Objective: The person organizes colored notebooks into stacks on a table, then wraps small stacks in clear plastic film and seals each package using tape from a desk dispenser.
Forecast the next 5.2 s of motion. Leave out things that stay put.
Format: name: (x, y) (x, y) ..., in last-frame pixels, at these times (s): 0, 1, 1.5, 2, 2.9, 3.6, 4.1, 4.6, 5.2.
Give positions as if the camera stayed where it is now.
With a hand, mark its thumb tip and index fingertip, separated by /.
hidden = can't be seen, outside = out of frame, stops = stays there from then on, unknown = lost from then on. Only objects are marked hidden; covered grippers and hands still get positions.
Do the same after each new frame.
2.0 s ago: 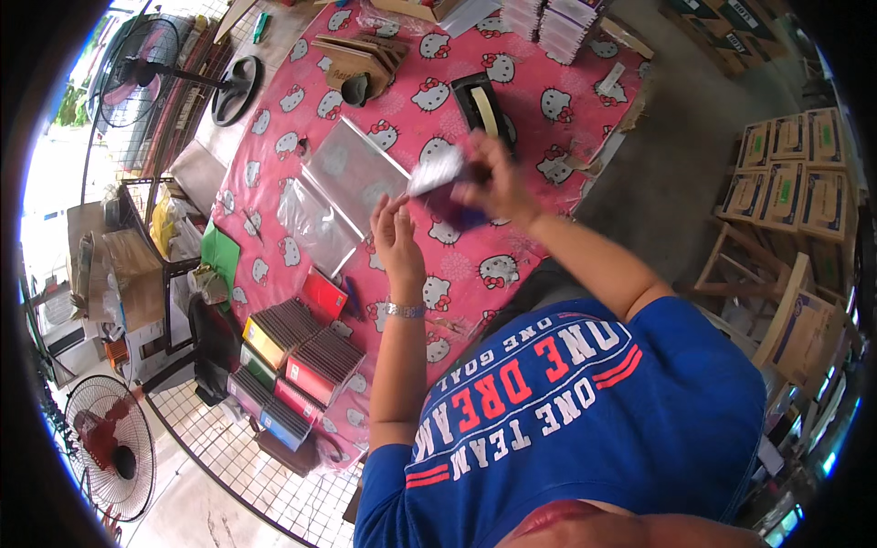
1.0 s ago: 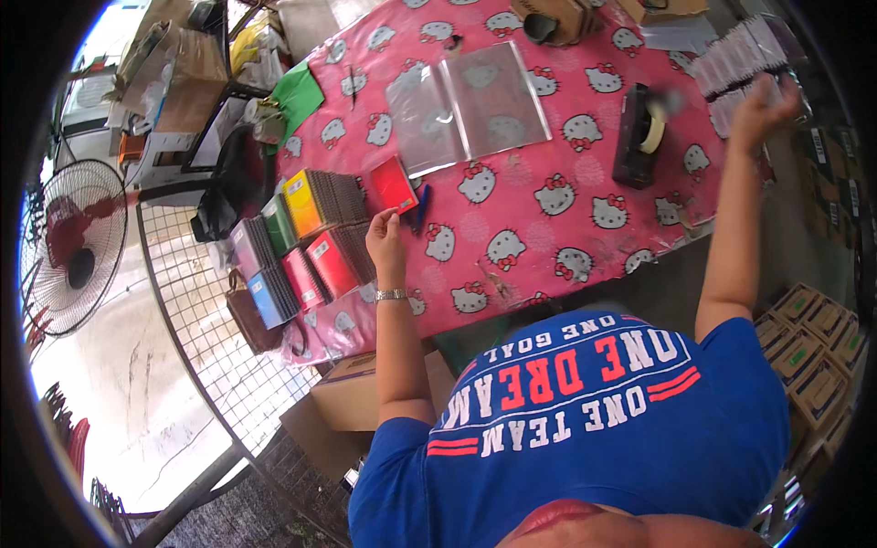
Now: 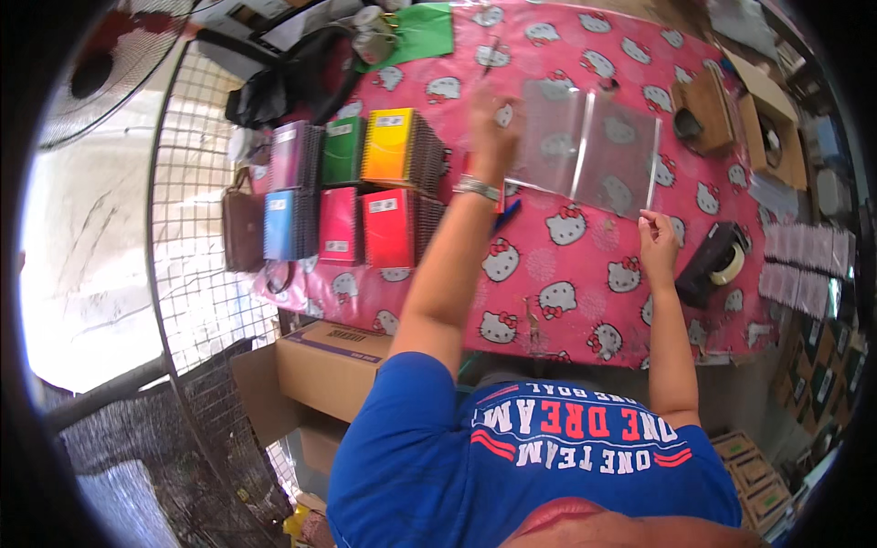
stack of assorted spiral notebooks: hidden (299, 151) (284, 145) (259, 181) (389, 298) (380, 292) (381, 352) (373, 329) (347, 324)
red spiral notebook: (481, 176) (481, 176) (481, 176) (481, 176) (487, 178) (382, 261) (384, 333) (385, 335) (350, 330)
left hand: (520, 110)/(515, 102) (294, 146)/(280, 152) (261, 132)/(276, 132) (242, 192)/(248, 173) (363, 299)/(370, 279) (384, 314)/(383, 293) (351, 338)/(367, 313) (351, 321)/(372, 299) (333, 328)/(349, 300)
right hand: (644, 220)/(645, 213) (350, 146)/(374, 130) (289, 145)/(316, 126) (251, 173)/(271, 131) (484, 166)/(505, 135) (365, 352)/(353, 338) (354, 214)/(366, 179) (332, 341)/(320, 328) (363, 344)/(327, 301)

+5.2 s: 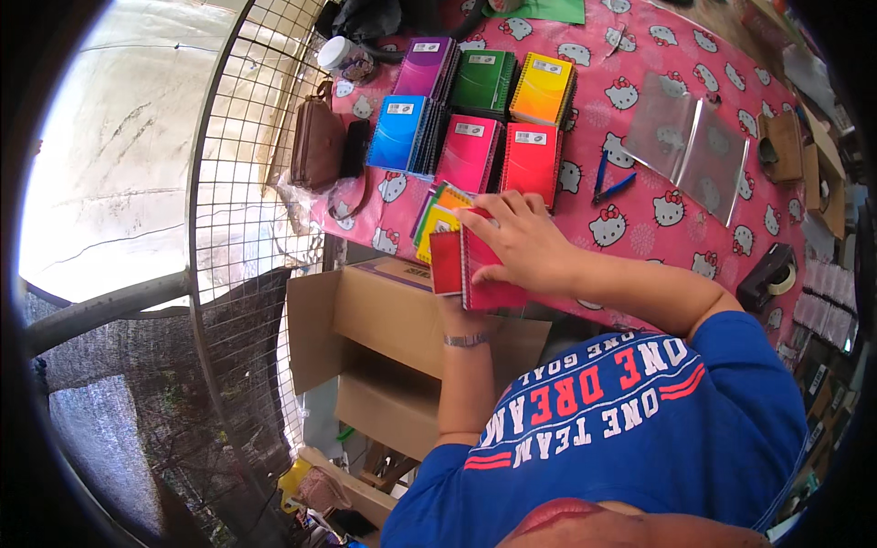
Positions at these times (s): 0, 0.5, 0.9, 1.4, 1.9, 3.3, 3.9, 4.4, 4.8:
stack of assorted spiral notebooks: (466, 249) (464, 275) (431, 255) (502, 267) (651, 254) (726, 295) (729, 293) (739, 296) (671, 263)
clear plastic wrapping sheet: (715, 162) (715, 162) (715, 162) (715, 162) (715, 162) (717, 164) (709, 131) (727, 275) (731, 281)
left hand: (442, 253)/(464, 226) (412, 263)/(436, 235) (402, 268)/(414, 240) (470, 273)/(484, 242) (640, 267)/(645, 228) (705, 203)/(701, 195) (702, 120)/(687, 106) (636, 318)/(637, 316) (625, 327)/(629, 323)
right hand: (484, 274)/(460, 215) (449, 287)/(403, 248) (409, 128)/(440, 112) (505, 259)/(517, 203) (652, 274)/(678, 233) (712, 300)/(741, 292) (715, 296)/(744, 291) (759, 295)/(750, 299) (696, 257)/(683, 273)

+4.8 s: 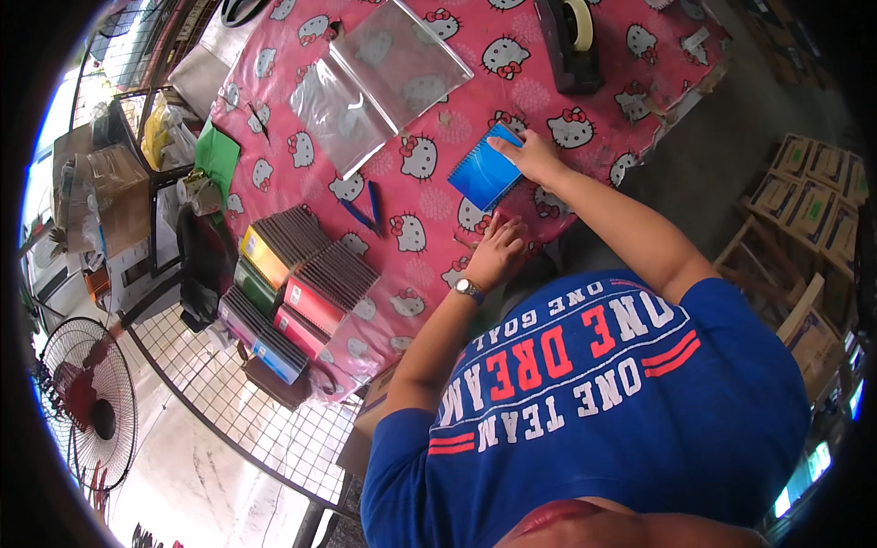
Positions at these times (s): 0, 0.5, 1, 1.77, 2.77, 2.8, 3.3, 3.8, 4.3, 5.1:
clear plastic wrapping sheet: (485, 175) (485, 175) (485, 175) (497, 159) (512, 157) (511, 157) (521, 146) (507, 148) (490, 171) (488, 174)
left hand: (523, 252)/(520, 248) (522, 250)/(520, 235) (520, 248)/(519, 236) (484, 173)/(467, 167) (475, 183)/(463, 162) (481, 177)/(469, 154) (476, 168)/(474, 161) (482, 174)/(474, 162) (467, 203)/(464, 172) (469, 209)/(475, 182)
right hand: (490, 141)/(516, 146) (492, 136)/(512, 146) (488, 141)/(518, 134) (503, 150)/(500, 144) (486, 167)/(480, 157) (485, 167)/(480, 157) (505, 218)/(500, 184) (520, 166)/(518, 131) (578, 111)/(578, 113) (519, 159)/(519, 147)

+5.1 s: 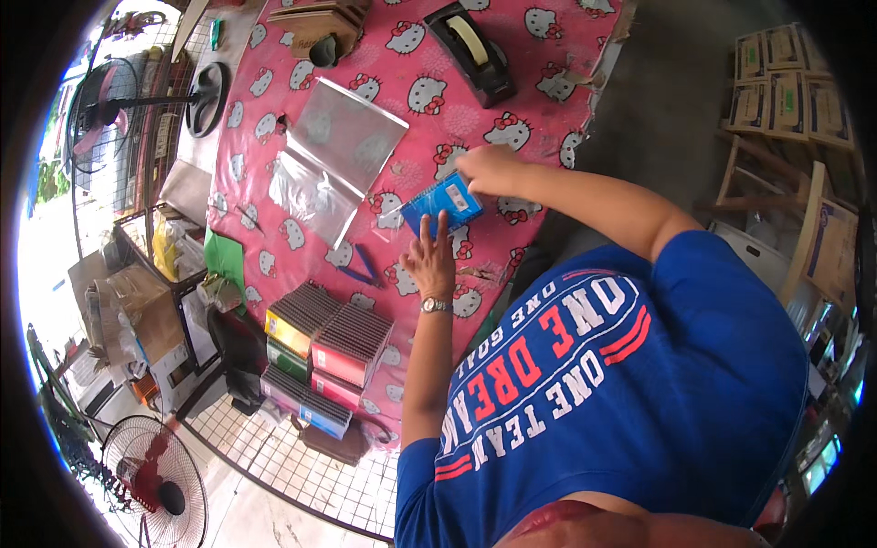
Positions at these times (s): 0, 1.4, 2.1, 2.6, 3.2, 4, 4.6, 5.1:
stack of assorted spiral notebooks: (441, 207) (428, 223) (430, 223) (433, 228) (419, 222) (433, 221) (437, 219) (430, 223)
clear plastic wrapping sheet: (438, 207) (424, 215) (428, 219) (430, 225) (418, 219) (433, 221) (437, 219) (430, 223)
left hand: (449, 240)/(443, 214) (427, 254)/(404, 230) (417, 240)/(407, 214) (427, 242)/(423, 226) (427, 233)/(416, 226) (419, 229)/(415, 209) (422, 224)/(418, 205) (477, 236)/(445, 214)
right hand: (473, 180)/(469, 169) (424, 186)/(448, 198) (440, 205)/(424, 199) (450, 216)/(432, 214) (423, 214)/(425, 207) (518, 104)/(517, 105) (434, 213)/(422, 185) (409, 202)/(402, 178)

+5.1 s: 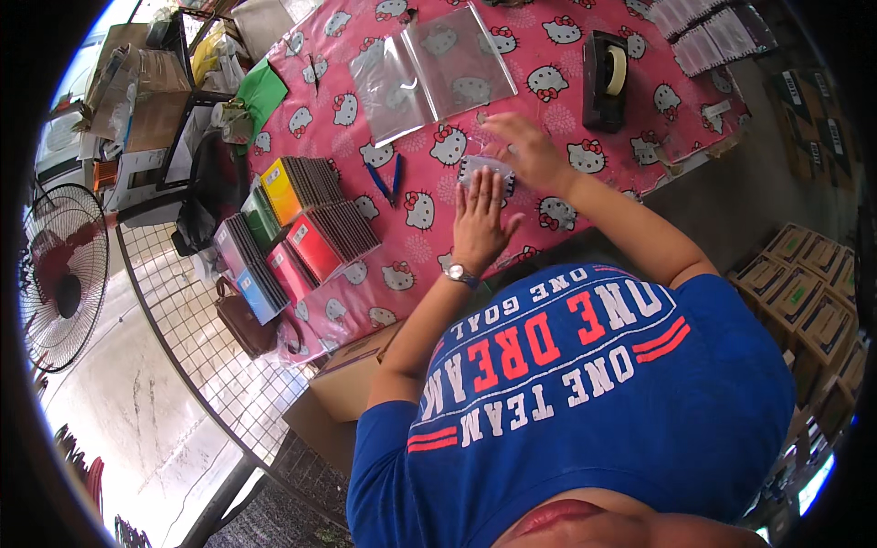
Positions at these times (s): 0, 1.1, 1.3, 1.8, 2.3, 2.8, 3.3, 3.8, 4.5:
stack of assorted spiral notebooks: (485, 178) (494, 183) (493, 188) (488, 189) (488, 190) (492, 191) (498, 193) (484, 189) (481, 185)
left hand: (515, 214)/(503, 180) (473, 206)/(450, 173) (479, 209)/(452, 167) (427, 177)/(446, 164) (428, 172)/(454, 155) (461, 188)/(475, 170) (473, 183)/(473, 175) (472, 210)/(480, 190) (474, 201)/(475, 190)
right hand: (490, 149)/(495, 126) (522, 210)/(495, 158) (505, 208)/(490, 159) (512, 174)/(500, 150) (513, 149)/(495, 149) (498, 189)/(486, 172) (495, 188)/(492, 176) (491, 207)/(492, 191) (486, 195)/(468, 163)

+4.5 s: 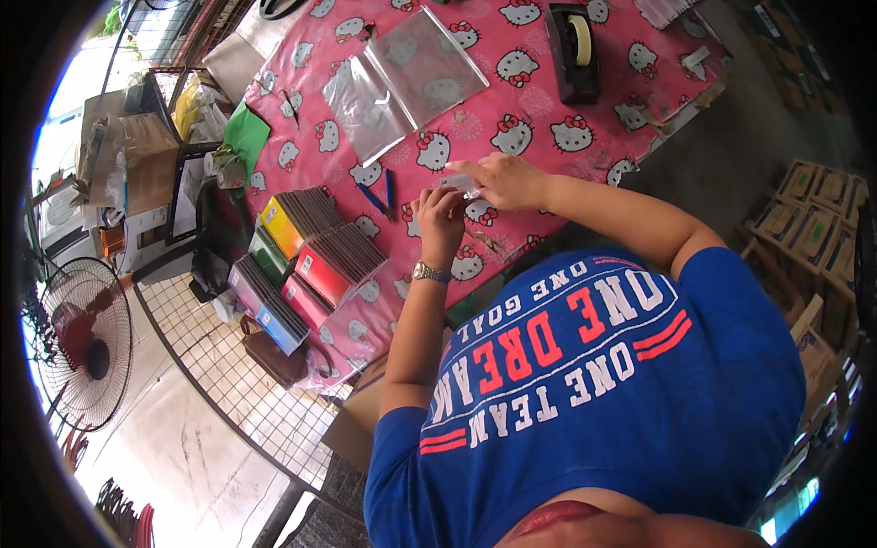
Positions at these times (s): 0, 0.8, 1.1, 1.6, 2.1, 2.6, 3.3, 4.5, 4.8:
stack of assorted spiral notebooks: (462, 188) (477, 190) (478, 195) (479, 192) (689, 35) hidden outside hidden hidden
clear plastic wrapping sheet: (462, 188) (477, 192) (481, 196) (480, 194) (671, 43) outside hidden hidden hidden
left hand: (467, 201)/(465, 191) (464, 189)/(465, 171) (466, 186)/(470, 173) (464, 186)/(460, 163) (498, 123)/(497, 110) (461, 170)/(468, 162) (270, 319)/(269, 313) (233, 308)/(240, 290) (252, 295)/(247, 290)
right hand: (477, 194)/(451, 166) (595, 99)/(594, 100) (497, 135)/(501, 138) (491, 179)/(499, 162) (686, 35)/(695, 41) unknown

